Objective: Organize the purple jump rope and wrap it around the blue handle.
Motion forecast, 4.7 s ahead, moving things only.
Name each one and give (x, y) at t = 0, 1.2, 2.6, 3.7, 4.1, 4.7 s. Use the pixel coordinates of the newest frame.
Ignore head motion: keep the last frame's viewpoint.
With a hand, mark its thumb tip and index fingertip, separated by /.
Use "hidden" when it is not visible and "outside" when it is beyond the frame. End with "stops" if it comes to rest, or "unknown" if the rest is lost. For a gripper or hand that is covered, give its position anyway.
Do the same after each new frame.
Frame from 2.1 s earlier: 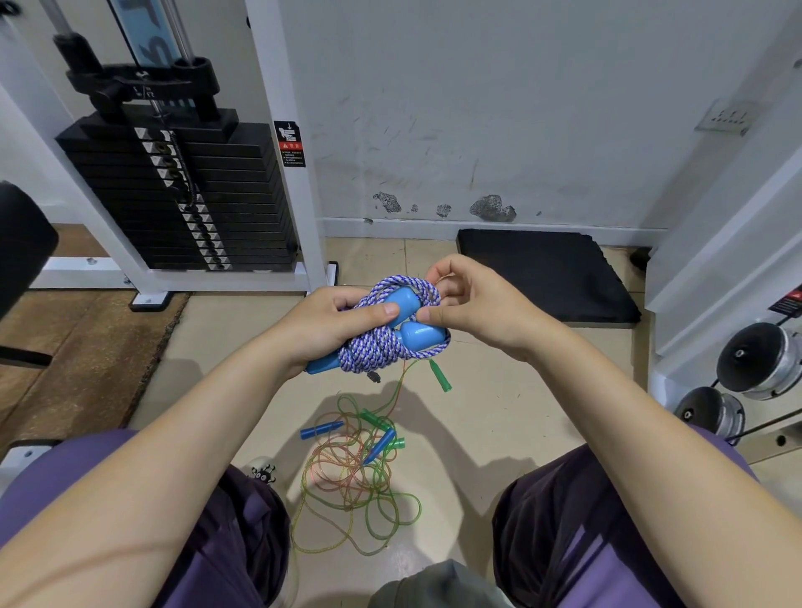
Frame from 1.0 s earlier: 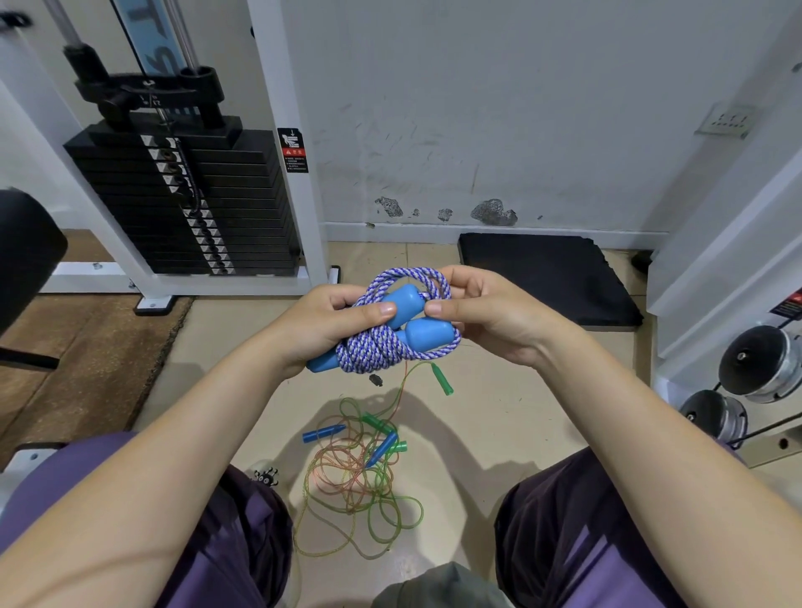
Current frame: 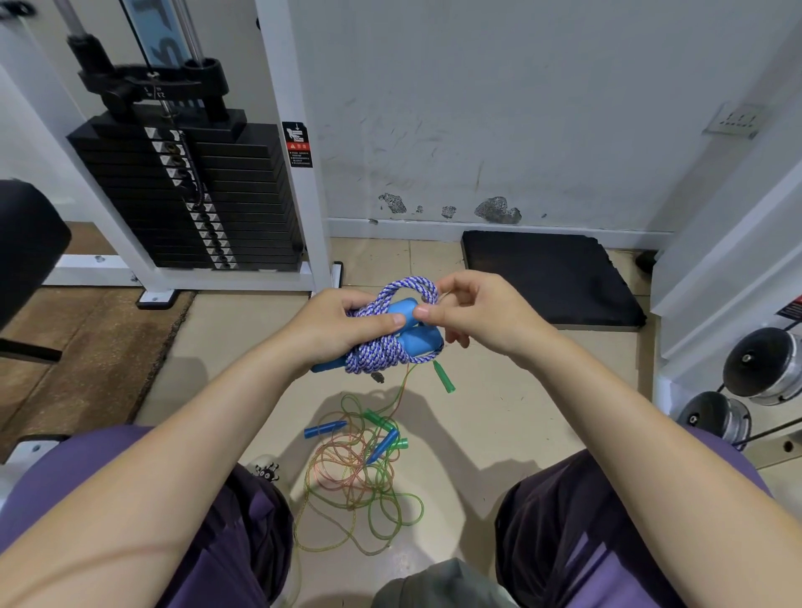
purple jump rope with blue handles: (386, 336) (385, 375) (381, 331) (388, 339) (387, 335) (389, 325)
left hand: (403, 316)/(397, 327) (410, 363)/(370, 362) (396, 311)/(396, 314) (403, 320)/(406, 325) (395, 314)/(405, 319) (388, 305)/(401, 310)
right hand: (414, 310)/(428, 303) (418, 289)/(414, 278) (419, 322)/(432, 303) (432, 334)/(431, 320) (426, 327)/(432, 309) (426, 313)/(401, 296)

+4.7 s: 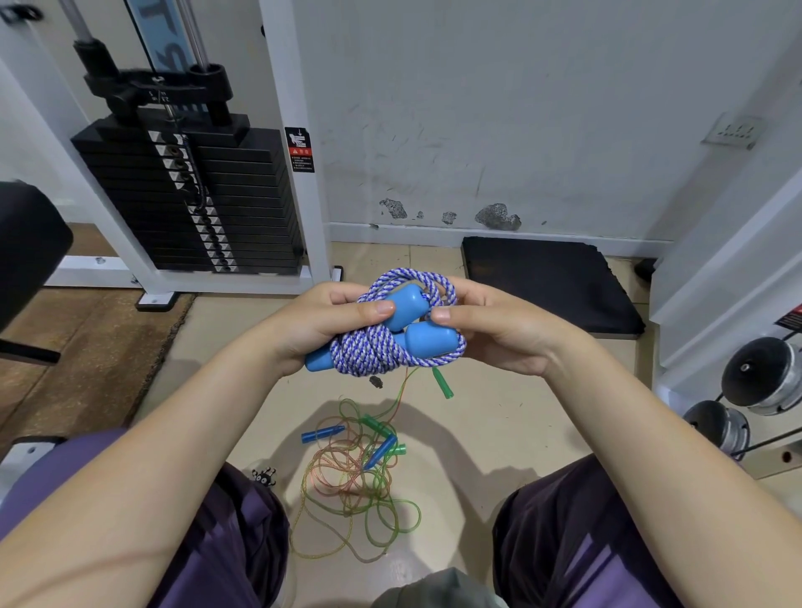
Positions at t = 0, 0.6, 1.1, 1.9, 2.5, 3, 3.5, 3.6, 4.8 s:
purple jump rope with blue handles: (388, 331) (389, 314) (392, 316) (386, 311) (392, 323) (395, 339) (387, 347) stops
left hand: (388, 311)/(401, 316) (381, 282)/(403, 294) (396, 289)/(410, 302) (384, 290)/(390, 297) (400, 305)/(404, 301) (409, 321)/(413, 314) (412, 301)/(419, 322) (416, 315)/(410, 330) (399, 322)/(376, 338)
right hand: (426, 320)/(401, 302) (445, 302)/(409, 271) (458, 299)/(415, 282) (441, 310)/(416, 280) (436, 303)/(426, 299) (432, 328)/(415, 328) (419, 328)/(410, 314) (420, 327)/(407, 312) (469, 268)/(472, 259)

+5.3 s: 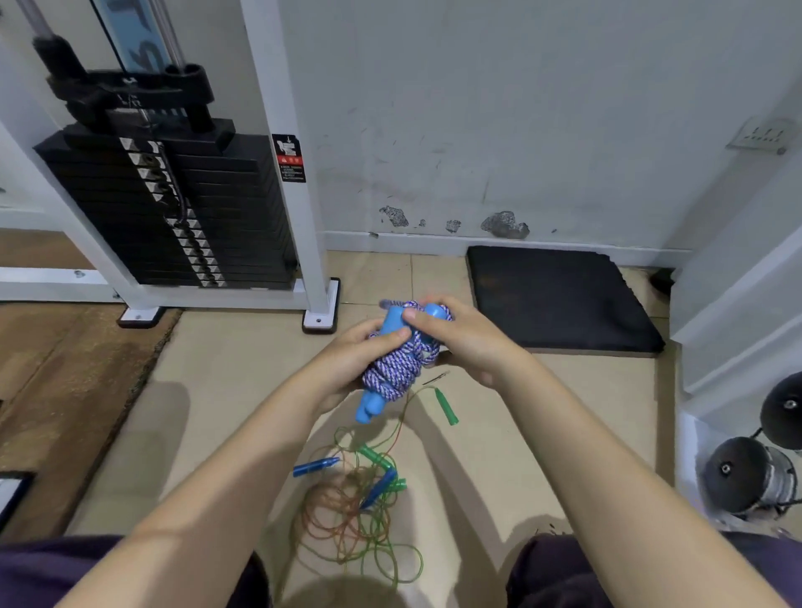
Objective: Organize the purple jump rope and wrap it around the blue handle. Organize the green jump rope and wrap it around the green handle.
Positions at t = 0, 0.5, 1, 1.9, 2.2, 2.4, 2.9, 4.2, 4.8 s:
purple jump rope with blue handles: (400, 355) (404, 371) (392, 367) (391, 347) stops
green jump rope with green handles: (381, 501) (381, 501) (381, 501) (383, 506) (386, 497) (385, 490) (373, 527) (400, 501) (391, 528)
tangled orange jump ropes: (341, 508) (341, 508) (341, 508) (350, 501) (352, 489) (346, 482) outside (362, 540) (363, 533)
left hand: (409, 338)/(412, 329) (394, 384)/(385, 393) (372, 373)/(369, 373) (387, 433)/(383, 431) (393, 417)/(390, 421) (375, 426)/(369, 434) (409, 331)/(414, 347) (386, 393)/(383, 393) (388, 352)/(383, 371)
right hand: (406, 311)/(407, 315) (417, 352)/(417, 357) (414, 359)/(412, 359) (389, 425)/(390, 432) (404, 408)/(403, 411) (420, 401)/(429, 407) (404, 357)/(404, 341) (467, 333)/(485, 341) (397, 416)/(404, 379)

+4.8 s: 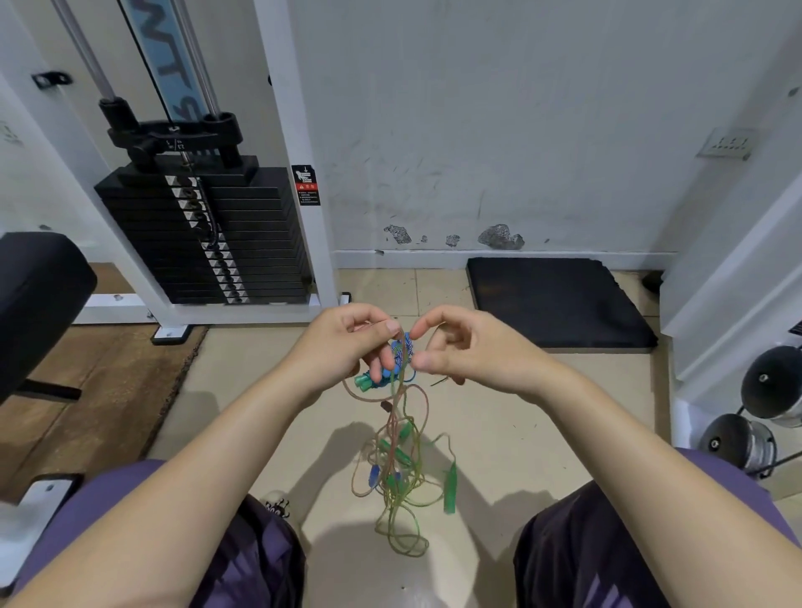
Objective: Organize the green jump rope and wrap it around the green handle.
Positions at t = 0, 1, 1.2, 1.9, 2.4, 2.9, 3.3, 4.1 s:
green jump rope with green handles: (407, 461) (416, 469) (415, 464) (422, 450) (386, 465) (390, 473) (387, 419) (407, 465)
tangled orange jump ropes: (386, 451) (394, 453) (391, 464) (384, 487) (358, 478) (371, 491) (370, 470) (380, 511)
left hand: (398, 324)/(396, 339) (422, 369)/(420, 337) (411, 368)/(401, 370) (430, 406)/(427, 415) (413, 368)/(408, 388) (399, 392)/(399, 393) (390, 338)/(396, 362) (419, 379)/(407, 376)
right hand: (408, 362)/(412, 341) (416, 362)/(417, 361) (431, 333)/(433, 335) (446, 304)/(445, 307) (449, 319)/(452, 286) (426, 349)/(424, 358) (468, 318)/(471, 331) (420, 377)/(415, 367)

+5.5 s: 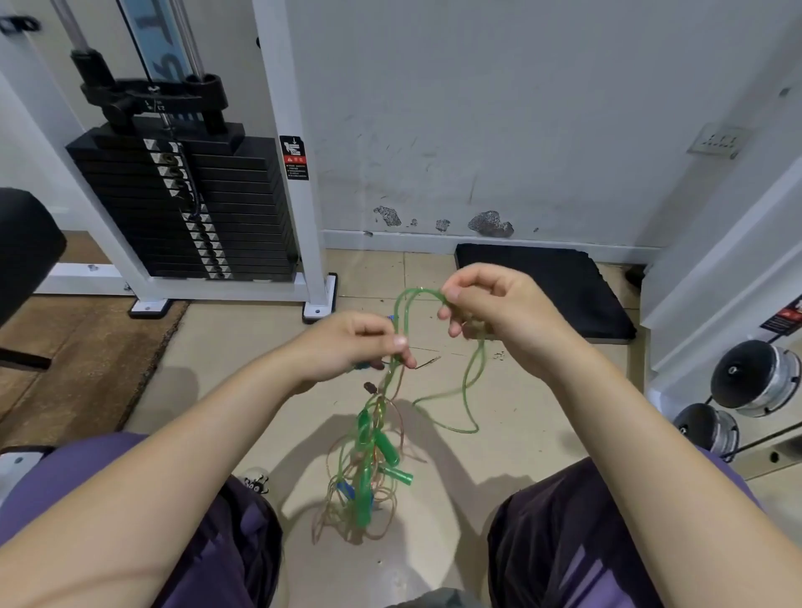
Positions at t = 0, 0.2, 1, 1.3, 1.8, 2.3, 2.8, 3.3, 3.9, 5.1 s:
green jump rope with green handles: (382, 407) (370, 418) (362, 400) (362, 408) (388, 384) (400, 390) (406, 364) (428, 344) (403, 410) (392, 390)
tangled orange jump ropes: (357, 486) (360, 486) (339, 477) (325, 462) (351, 457) (358, 469) (351, 458) (361, 450) (371, 492) (371, 492)
left hand: (406, 343)/(406, 359) (399, 329)/(397, 346) (377, 346)/(373, 356) (389, 365)/(381, 361) (338, 345)/(336, 345) (379, 352)/(376, 354) (362, 332)/(349, 339) (353, 302)/(350, 319) (411, 358)/(407, 365) (408, 345)/(392, 345)
right hand: (446, 292)/(445, 295) (431, 296)/(428, 298) (424, 300)/(426, 313) (388, 347)/(394, 345) (436, 323)/(445, 339) (412, 333)/(424, 347) (435, 320)/(445, 326) (467, 272)/(463, 276) (423, 316)/(421, 316) (427, 295)/(421, 284)

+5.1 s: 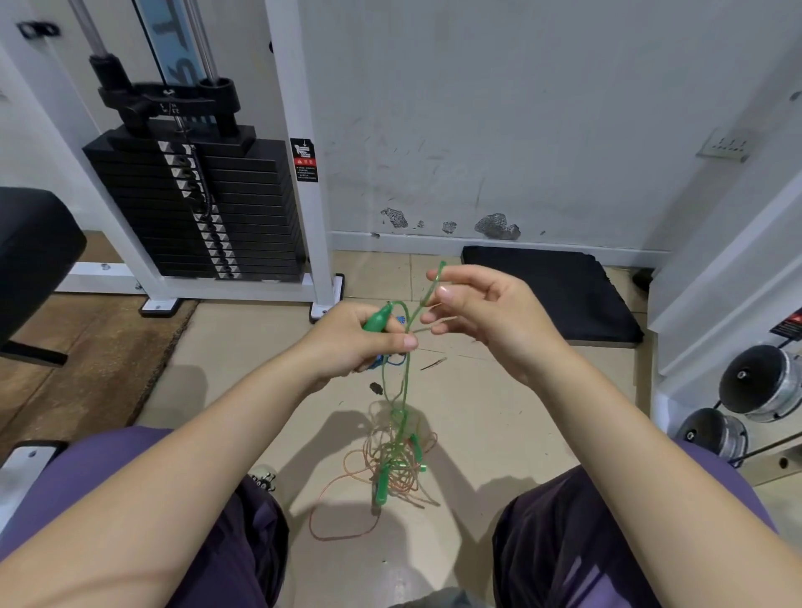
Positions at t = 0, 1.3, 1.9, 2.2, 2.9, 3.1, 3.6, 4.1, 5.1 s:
green jump rope with green handles: (401, 389) (398, 390) (410, 355) (402, 323) (399, 373) (391, 380) (396, 376) (418, 325) (389, 396)
tangled orange jump ropes: (386, 474) (386, 474) (373, 475) (386, 443) (373, 475) (379, 472) (382, 472) (398, 436) (363, 468)
left hand: (417, 344)/(402, 344) (414, 324)/(403, 317) (383, 324)/(383, 321) (353, 277)/(347, 286) (407, 332)/(397, 337) (405, 319)/(396, 324) (403, 341)/(389, 339) (338, 312)/(318, 325) (408, 347)/(400, 353)
right hand: (436, 296)/(430, 284) (411, 345)/(409, 346) (467, 278)/(467, 283) (498, 267)/(498, 273) (431, 307)/(433, 303) (406, 352)/(406, 348) (422, 326)/(428, 329) (527, 269)/(521, 268) (448, 302)/(457, 298)

